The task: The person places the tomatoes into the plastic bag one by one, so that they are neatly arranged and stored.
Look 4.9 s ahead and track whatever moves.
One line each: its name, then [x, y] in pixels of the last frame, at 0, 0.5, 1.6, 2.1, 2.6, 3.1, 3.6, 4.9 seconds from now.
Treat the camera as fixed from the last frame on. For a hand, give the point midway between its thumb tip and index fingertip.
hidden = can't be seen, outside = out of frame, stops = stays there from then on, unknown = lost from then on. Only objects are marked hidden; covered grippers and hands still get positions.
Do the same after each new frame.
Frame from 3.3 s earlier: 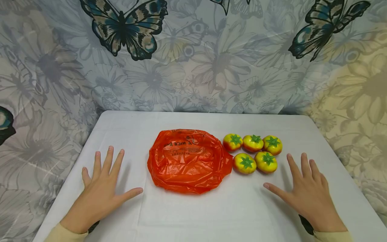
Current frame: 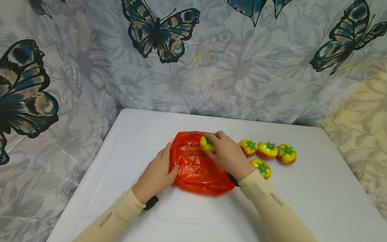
yellow-red tomato with green top: [209, 143] [194, 145] [191, 146] stops
yellow-red tomato with green top: [260, 169] [260, 169] [260, 169] [260, 169] [260, 169] [260, 169] [260, 168] [227, 143]
right hand: [211, 145] [196, 146] [195, 147] [233, 153] [261, 166] [261, 169] [262, 169] [230, 145]

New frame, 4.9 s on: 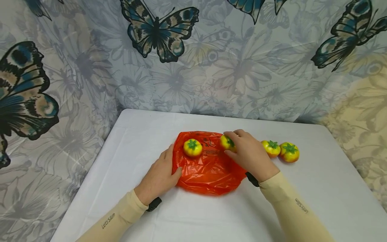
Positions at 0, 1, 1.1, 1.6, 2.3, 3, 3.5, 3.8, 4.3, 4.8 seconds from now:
yellow-red tomato with green top: [229, 142] [211, 146] stops
right hand: [231, 144] [212, 147] [212, 147] [212, 147] [243, 144] [292, 150] [290, 150] [292, 150] [295, 150] [286, 150]

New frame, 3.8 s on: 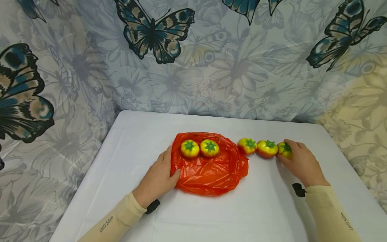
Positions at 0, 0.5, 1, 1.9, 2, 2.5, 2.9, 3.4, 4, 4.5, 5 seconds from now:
yellow-red tomato with green top: [286, 151] [289, 151] [282, 149] [212, 155] [207, 158] [192, 166] stops
right hand: [289, 150] [293, 150] [283, 149] [212, 157] [207, 159] [192, 167] [189, 170] [188, 170] [191, 168] [236, 146] [269, 142]

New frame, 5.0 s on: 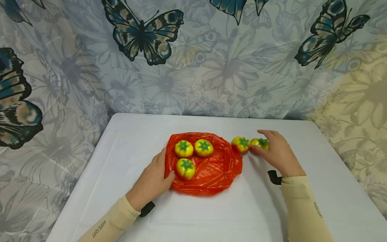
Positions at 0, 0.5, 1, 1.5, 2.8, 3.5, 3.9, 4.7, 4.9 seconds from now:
yellow-red tomato with green top: [260, 146] [260, 146] [262, 145] [262, 140] [209, 163] [206, 170] stops
right hand: [261, 139] [261, 143] [263, 144] [262, 139] [209, 165] [205, 173] [205, 175] [206, 177] [206, 172]

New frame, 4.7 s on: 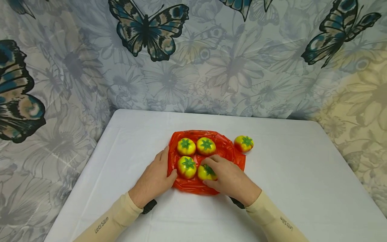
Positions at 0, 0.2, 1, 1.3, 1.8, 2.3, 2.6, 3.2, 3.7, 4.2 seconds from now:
yellow-red tomato with green top: [244, 143] [244, 143] [244, 143] [244, 143] [247, 141] [244, 139] [238, 141] [226, 148] [222, 152] [222, 153]
right hand: [208, 175] [209, 171] [246, 138] [246, 141] [247, 140] [244, 139] [238, 142] [226, 149] [222, 153] [222, 155]

